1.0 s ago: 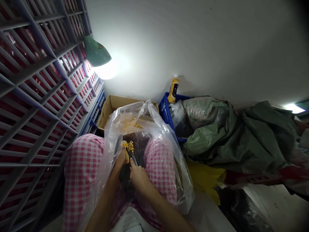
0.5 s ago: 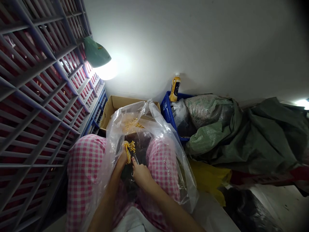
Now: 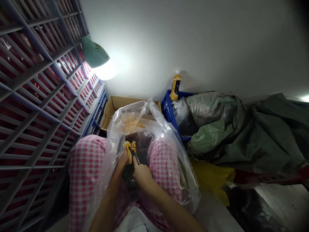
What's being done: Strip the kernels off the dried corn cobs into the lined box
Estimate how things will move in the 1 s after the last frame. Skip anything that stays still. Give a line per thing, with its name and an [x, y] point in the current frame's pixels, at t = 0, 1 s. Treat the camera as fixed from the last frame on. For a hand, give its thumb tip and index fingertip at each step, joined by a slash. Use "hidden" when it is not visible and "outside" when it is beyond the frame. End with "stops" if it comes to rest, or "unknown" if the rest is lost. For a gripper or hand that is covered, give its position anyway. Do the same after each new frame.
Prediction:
right hand: [135, 170]/[133, 159] [134, 162]/[134, 154]

